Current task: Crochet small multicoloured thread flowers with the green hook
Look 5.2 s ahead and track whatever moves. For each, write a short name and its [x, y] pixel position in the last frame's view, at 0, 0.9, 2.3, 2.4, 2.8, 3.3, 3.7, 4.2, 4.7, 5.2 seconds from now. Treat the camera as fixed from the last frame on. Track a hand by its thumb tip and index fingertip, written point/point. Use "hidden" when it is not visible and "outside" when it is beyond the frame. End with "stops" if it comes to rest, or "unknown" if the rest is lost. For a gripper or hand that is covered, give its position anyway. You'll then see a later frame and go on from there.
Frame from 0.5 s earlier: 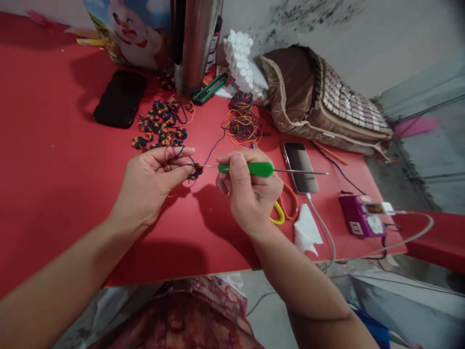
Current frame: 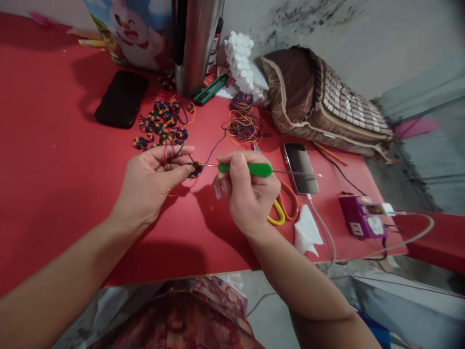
green-handled crochet hook: [248, 169] [246, 160] [230, 186] [228, 188] [225, 190] [229, 182] [232, 172] [244, 176] [249, 175] [249, 176]
multicoloured crochet flower with working thread: [195, 170] [197, 172] [190, 161] [191, 162] [196, 167] [195, 165] [197, 182] [194, 190] [195, 186] [194, 181]
left hand: [199, 164]/[193, 151] [199, 166]/[194, 150] [195, 159]/[185, 127] [196, 158]/[184, 124] [200, 161]/[188, 129] [199, 165]/[188, 131] [202, 180]/[205, 147] [200, 186]/[207, 161] [203, 180]/[201, 160] [198, 178]/[203, 156]
right hand: [235, 155]/[218, 162] [243, 136]/[225, 157] [217, 180]/[204, 164] [211, 183]/[201, 163] [207, 181]/[198, 164] [225, 170]/[208, 161] [244, 132]/[215, 172] [258, 131]/[222, 180] [263, 132]/[222, 176] [257, 130]/[222, 175]

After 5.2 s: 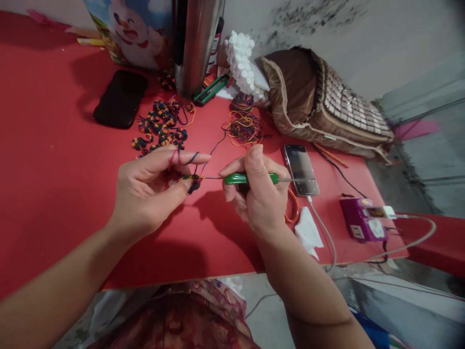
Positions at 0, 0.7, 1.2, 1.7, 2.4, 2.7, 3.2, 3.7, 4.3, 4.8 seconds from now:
green-handled crochet hook: [248, 178] [239, 191] [232, 196] [212, 205] [226, 209] [239, 193] [247, 174] [233, 208] [243, 188] [240, 201]
multicoloured crochet flower with working thread: [193, 183] [191, 173] [191, 170] [191, 164] [188, 163] [189, 169] [193, 177] [192, 171] [188, 175] [195, 168]
left hand: [197, 180]/[202, 158] [197, 167]/[197, 149] [197, 167]/[192, 143] [195, 160]/[183, 139] [185, 159]/[197, 147] [191, 165]/[208, 156] [197, 174]/[200, 158] [191, 165]/[199, 154] [192, 170]/[197, 150] [195, 167]/[203, 148]
right hand: [258, 131]/[221, 177] [235, 163]/[205, 178] [223, 178]/[200, 184] [183, 202]/[183, 178] [195, 186]/[190, 179] [211, 170]/[205, 180] [231, 140]/[221, 171] [208, 183]/[196, 188] [227, 157]/[211, 178] [222, 175]/[210, 179]

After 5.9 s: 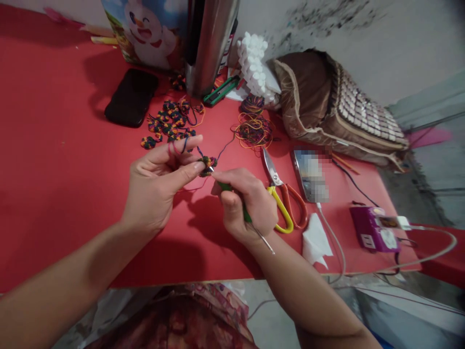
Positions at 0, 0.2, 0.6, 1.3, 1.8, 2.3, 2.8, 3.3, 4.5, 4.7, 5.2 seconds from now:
green-handled crochet hook: [238, 204] [237, 203] [243, 200] [251, 190] [247, 188] [243, 191] [250, 191] [264, 184] [266, 182] [257, 199] [250, 170]
multicoloured crochet flower with working thread: [207, 166] [205, 165] [205, 165] [204, 167] [197, 166] [195, 165] [202, 163] [208, 174] [207, 176] [204, 175] [208, 173]
left hand: [207, 162]/[197, 137] [206, 165]/[198, 140] [203, 164]/[199, 137] [206, 169]/[207, 139] [202, 167]/[200, 134] [203, 168]/[199, 126] [204, 160]/[202, 137] [210, 170]/[212, 152] [211, 172]/[211, 159] [206, 169]/[209, 156] [214, 170]/[212, 147]
right hand: [215, 199]/[204, 178] [214, 200]/[203, 179] [228, 193]/[214, 177] [236, 169]/[223, 175] [228, 173]/[219, 175] [222, 181]/[217, 175] [230, 174]/[220, 170] [255, 165]/[230, 173] [247, 153]/[229, 177] [227, 175]/[216, 182] [255, 129]/[227, 162]

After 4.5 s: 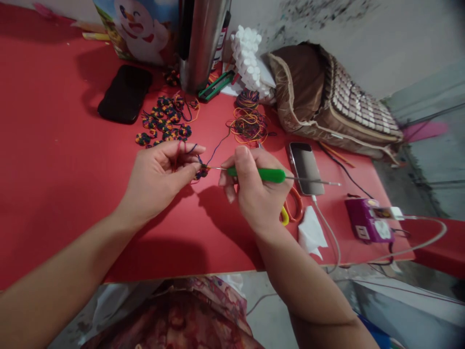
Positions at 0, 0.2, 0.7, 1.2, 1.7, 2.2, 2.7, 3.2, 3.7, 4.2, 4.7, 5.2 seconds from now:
green-handled crochet hook: [257, 174] [249, 191] [243, 163] [232, 188] [240, 199] [237, 187] [241, 186] [237, 199] [243, 191] [249, 196] [240, 190] [236, 189]
multicoloured crochet flower with working thread: [201, 171] [198, 169] [202, 167] [191, 165] [200, 167] [203, 165] [200, 167] [193, 186] [205, 171] [204, 172] [198, 169] [199, 168]
left hand: [204, 166]/[205, 153] [200, 163]/[202, 151] [207, 164]/[205, 141] [200, 161]/[195, 133] [214, 166]/[201, 138] [214, 166]/[200, 132] [197, 147]/[184, 139] [190, 130]/[180, 147] [214, 166]/[194, 103] [200, 152]/[198, 140] [188, 141]/[182, 139] [206, 160]/[198, 133]
right hand: [238, 145]/[222, 170] [219, 168]/[209, 175] [245, 121]/[220, 156] [201, 181]/[199, 166] [222, 200]/[201, 164] [218, 172]/[205, 153] [221, 170]/[198, 163] [211, 185]/[193, 180] [217, 177]/[202, 166] [224, 180]/[204, 165] [217, 176]/[201, 162] [215, 176]/[199, 164]

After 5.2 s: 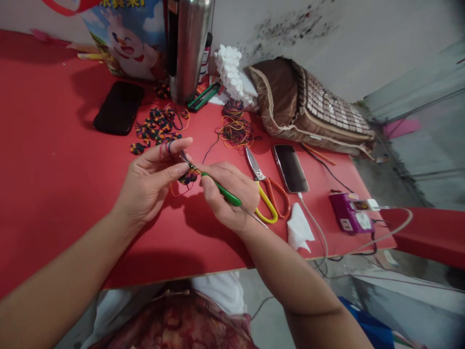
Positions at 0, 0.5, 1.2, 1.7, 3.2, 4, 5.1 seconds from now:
green-handled crochet hook: [222, 190] [221, 186] [221, 169] [217, 167] [220, 172] stops
multicoloured crochet flower with working thread: [189, 174] [184, 172] [187, 167] [178, 160] [187, 167] [185, 170] [184, 166]
left hand: [195, 166]/[186, 142] [192, 160]/[181, 140] [193, 163]/[183, 137] [182, 158]/[171, 135] [190, 165]/[179, 142] [185, 155]/[177, 141] [197, 166]/[182, 131]
right hand: [203, 180]/[188, 170] [203, 175]/[187, 167] [209, 160]/[191, 162] [212, 157]/[197, 159] [203, 163]/[197, 161] [200, 165]/[197, 166] [201, 165]/[193, 162]

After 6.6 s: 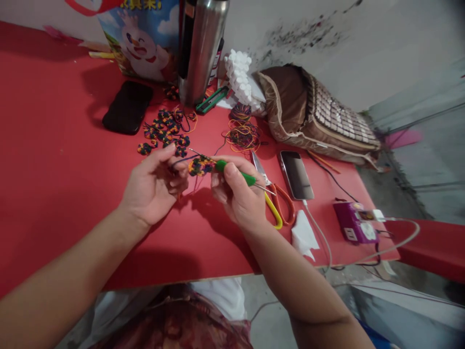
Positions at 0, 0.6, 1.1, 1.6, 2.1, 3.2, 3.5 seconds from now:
green-handled crochet hook: [235, 173] [233, 179] [244, 173] [232, 174] [235, 177] [222, 184] [227, 180]
multicoloured crochet flower with working thread: [201, 166] [195, 174] [208, 165] [197, 175] [195, 176] [186, 192] [189, 185]
left hand: [175, 141]/[171, 160] [166, 140]/[179, 129] [167, 136]/[183, 133] [177, 132]/[212, 128] [172, 125]/[200, 124] [186, 143]/[194, 147] [187, 139]/[189, 144]
right hand: [225, 162]/[212, 160] [219, 171]/[208, 168] [235, 160]/[218, 158] [225, 165]/[203, 171] [227, 168]/[206, 165] [211, 182]/[189, 178] [215, 177]/[199, 173]

